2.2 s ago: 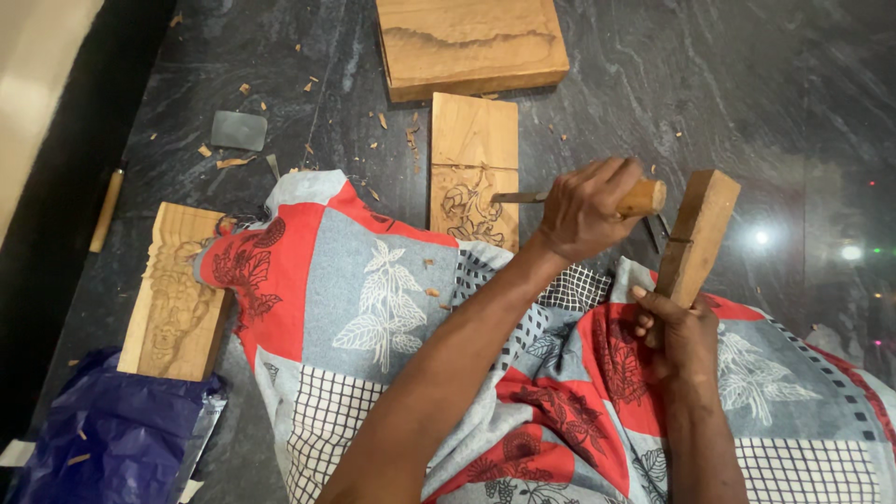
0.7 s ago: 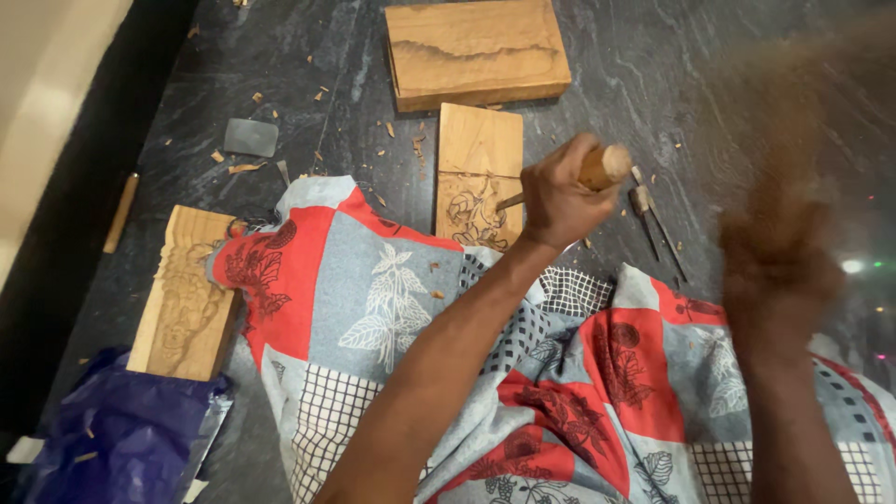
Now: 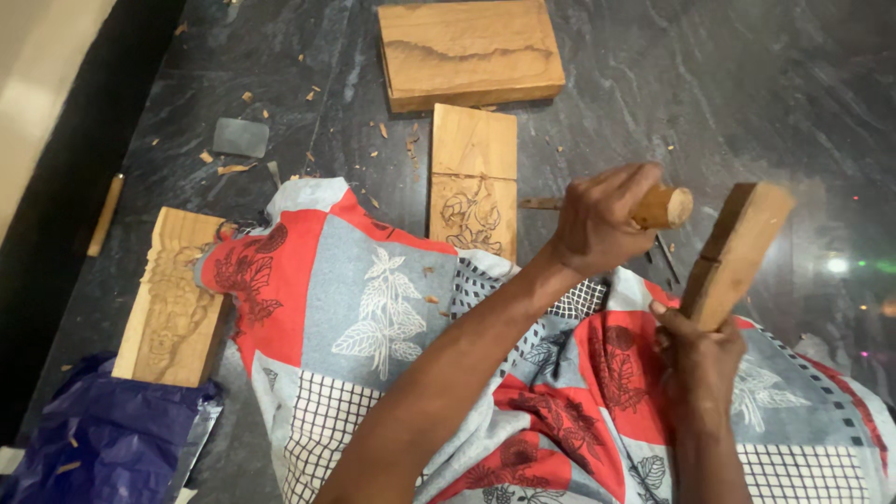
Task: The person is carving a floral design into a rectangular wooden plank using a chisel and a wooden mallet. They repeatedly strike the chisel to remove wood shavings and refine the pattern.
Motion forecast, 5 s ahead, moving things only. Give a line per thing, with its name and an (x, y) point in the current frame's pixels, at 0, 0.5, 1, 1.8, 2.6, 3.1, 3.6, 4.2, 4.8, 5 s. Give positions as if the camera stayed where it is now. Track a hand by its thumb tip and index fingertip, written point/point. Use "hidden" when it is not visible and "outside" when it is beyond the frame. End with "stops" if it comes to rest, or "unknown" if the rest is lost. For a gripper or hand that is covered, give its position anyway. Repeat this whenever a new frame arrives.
wooden block mallet: (734, 262) (695, 277) (686, 278) (681, 282) (682, 279) (682, 283) (678, 280) (676, 279) (842, 229) (802, 203)
large chisel with round wooden handle: (609, 206) (465, 128) (460, 113) (470, 157) (475, 162) (503, 170) (491, 168) (493, 163) (493, 176) (493, 160)
left hand: (655, 212)/(658, 170) (487, 73)/(477, 62) (463, 81)/(442, 53) (489, 104)/(478, 107) (490, 120)/(490, 119) (529, 149)/(531, 145) (515, 136)/(516, 137) (514, 131)/(518, 132) (518, 159)/(522, 158) (517, 144)/(518, 143)
right hand: (660, 310)/(681, 311) (648, 309)/(657, 314) (637, 309)/(647, 312) (635, 312)/(650, 313) (636, 314)/(648, 312) (636, 317)/(648, 310) (634, 315)/(648, 309) (632, 316)/(644, 312) (726, 284)/(766, 279) (866, 157)/outside

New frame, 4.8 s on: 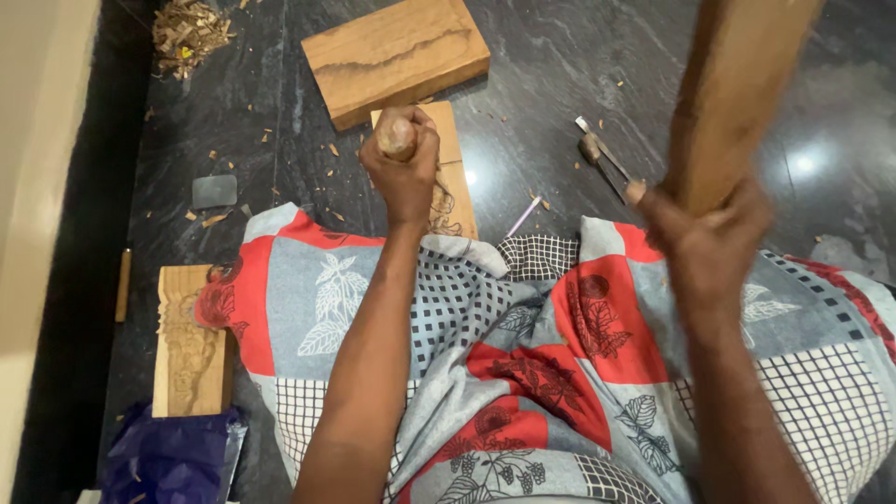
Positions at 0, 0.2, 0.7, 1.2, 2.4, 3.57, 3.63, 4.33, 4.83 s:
wooden block mallet: (735, 91) (674, 78) (514, 44) (634, 74) hidden (659, 170) (658, 170) (614, 108) (569, 45)
left hand: (425, 127)/(425, 126) (424, 114)/(422, 113) (403, 104)/(401, 103) (394, 102)/(394, 102) (432, 126)/(426, 126) (408, 105)/(405, 102) (408, 103)/(406, 100) (436, 109)/(434, 106) (433, 125)/(427, 120)
right hand: (640, 186)/(682, 168) (667, 11)/(720, 12) (529, 96)/(552, 20) (587, 137)/(656, 102) (529, 84)/(524, 54) (611, 249)/(647, 222) (610, 251)/(646, 224) (642, 97)/(678, 60) (556, 89)/(582, 37)

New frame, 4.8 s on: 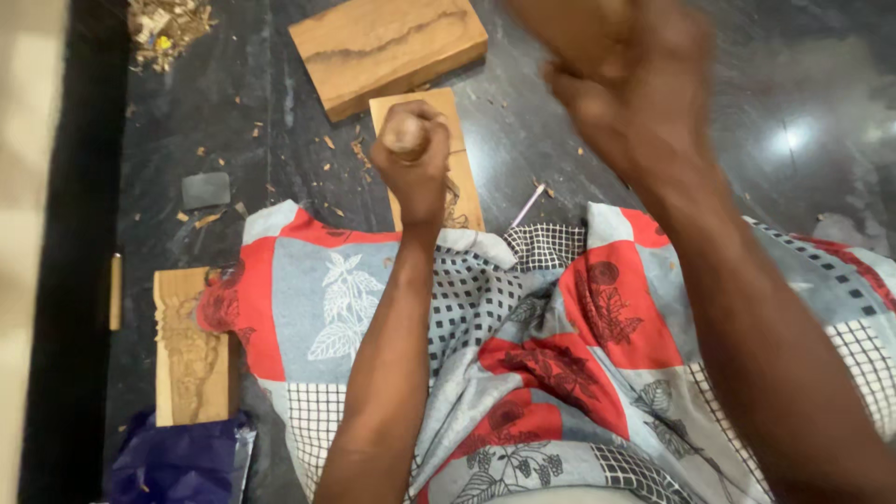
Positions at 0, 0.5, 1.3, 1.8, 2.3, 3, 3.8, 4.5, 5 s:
wooden block mallet: (574, 31) (659, 142) (646, 144) (755, 75) (468, 14) (575, 194) (574, 186) (713, 187) (698, 181)
large chisel with round wooden handle: (414, 148) (395, 143) (416, 134) (421, 137) (419, 129) (347, 135) (423, 77) (546, 160) (564, 174)
left hand: (431, 118)/(425, 113) (389, 81)/(390, 80) (422, 72)/(419, 83) (437, 97)/(432, 93) (444, 107)/(437, 102) (348, 89)/(337, 73) (475, 8)/(438, 9) (603, 154)/(589, 126) (637, 164)/(614, 144)
right hand: (560, 78)/(587, 22) (612, 229)/(645, 203) (606, 231)/(641, 200) (654, 151)/(688, 121) (539, 15)/(549, 9) (568, 246)/(578, 233) (554, 228)/(562, 227) (679, 224)/(677, 224) (662, 223)/(668, 228)

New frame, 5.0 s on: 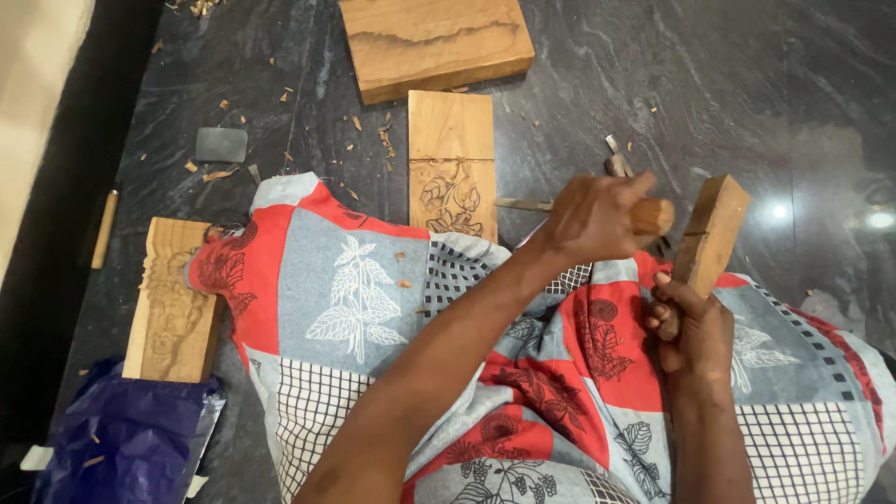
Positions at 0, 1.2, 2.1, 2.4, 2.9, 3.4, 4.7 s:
wooden block mallet: (706, 245) (864, 358) (782, 243) (790, 245) (773, 240) (716, 135) hidden
large chisel with round wooden handle: (588, 211) (556, 206) (569, 218) (559, 192) (553, 160) (556, 165) (553, 136)
left hand: (660, 218)/(643, 194) (619, 199)/(603, 185) (623, 215)/(607, 207) (621, 183)/(605, 176) (615, 144)/(589, 131) (612, 147)/(600, 130) (610, 119)/(594, 97)
right hand: (665, 277)/(668, 282) (841, 307)/(801, 319) (674, 293)/(720, 292) (688, 293)/(728, 296) (674, 295)/(719, 285) (707, 206)/(734, 201) (774, 196)/(772, 212)

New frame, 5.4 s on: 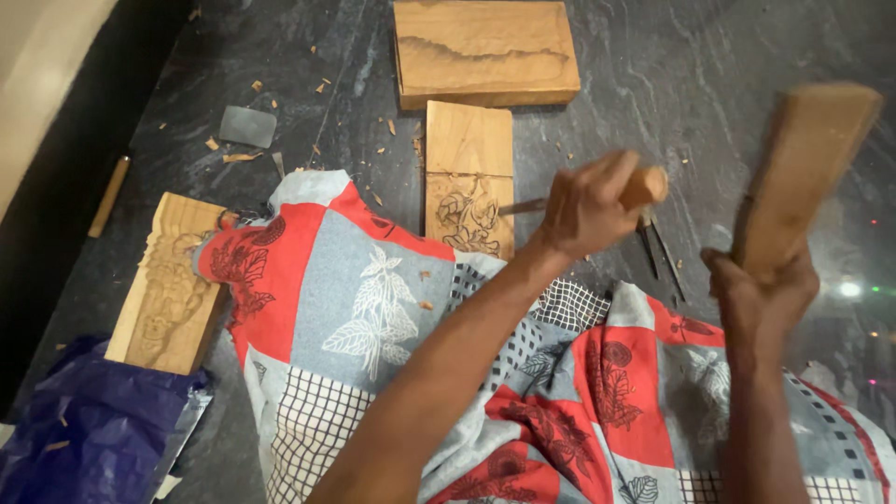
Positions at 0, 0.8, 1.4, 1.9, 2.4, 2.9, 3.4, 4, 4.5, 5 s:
wooden block mallet: (798, 182) (807, 239) (834, 177) (805, 106) (715, 288) (676, 287) (669, 288) stops
large chisel with round wooden handle: (585, 196) (587, 180) (581, 165) (574, 156) (507, 44) (447, 125) (513, 132) (523, 153) (509, 110) (500, 150)
left hand: (647, 188)/(639, 161) (652, 172)/(639, 149) (628, 153)/(630, 133) (620, 137)/(617, 119) outside (455, 74)/(448, 55) (539, 99)/(534, 79) (547, 125)/(540, 126) (515, 93)/(503, 53) (525, 105)/(519, 104)
right hand: (714, 252)/(758, 230) (710, 289)/(747, 283) (744, 209)/(766, 215) (715, 172)/(736, 157) (653, 338)/(673, 335) (626, 332)/(642, 338) (624, 331)/(639, 331) stops

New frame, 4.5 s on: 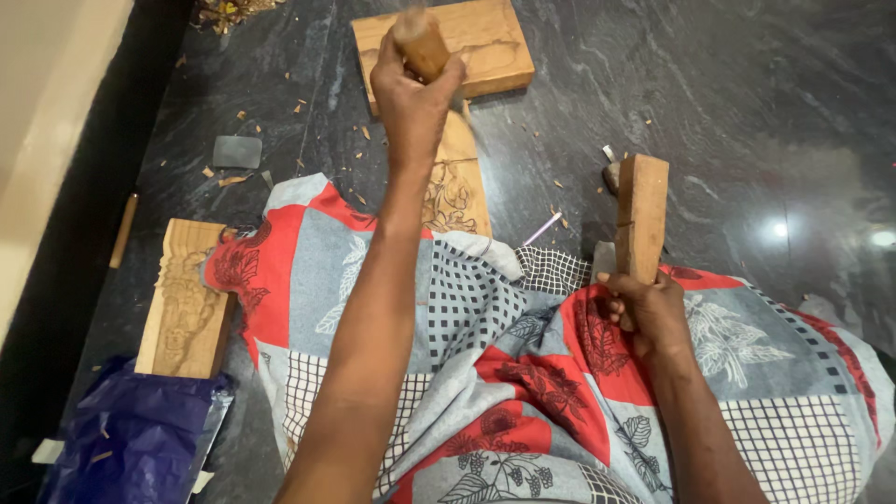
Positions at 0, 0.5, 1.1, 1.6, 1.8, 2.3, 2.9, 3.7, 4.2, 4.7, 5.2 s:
wooden block mallet: (640, 228) (641, 228) (532, 246) (746, 198) (748, 207) (714, 202) (670, 211) (646, 217) (632, 221) (627, 223) (625, 225)
large chisel with round wooden handle: (437, 73) (439, 112) (356, 165) (355, 189) stops
small thin chisel with dark handle: (612, 179) (612, 179) (612, 179) (612, 179) (617, 189) (574, 158) (449, 159) (434, 170) (446, 187) stops
left hand: (451, 61)/(431, 25) (464, 70)/(459, 71) (399, 175)/(391, 158) (561, 199)/(552, 191) (622, 195)/(602, 189) (578, 158)/(576, 154) (450, 164)/(445, 154) (441, 171)/(437, 159) (455, 186)/(449, 182) stops
right hand: (607, 276)/(619, 273) (606, 279)/(617, 274) (542, 296)/(561, 273) (709, 242)/(714, 245) (717, 250)/(713, 252) (688, 249)/(692, 250) (651, 261)/(655, 260) (634, 270)/(637, 261) (624, 276)/(632, 258) (618, 276)/(623, 268) (619, 277)/(623, 266)

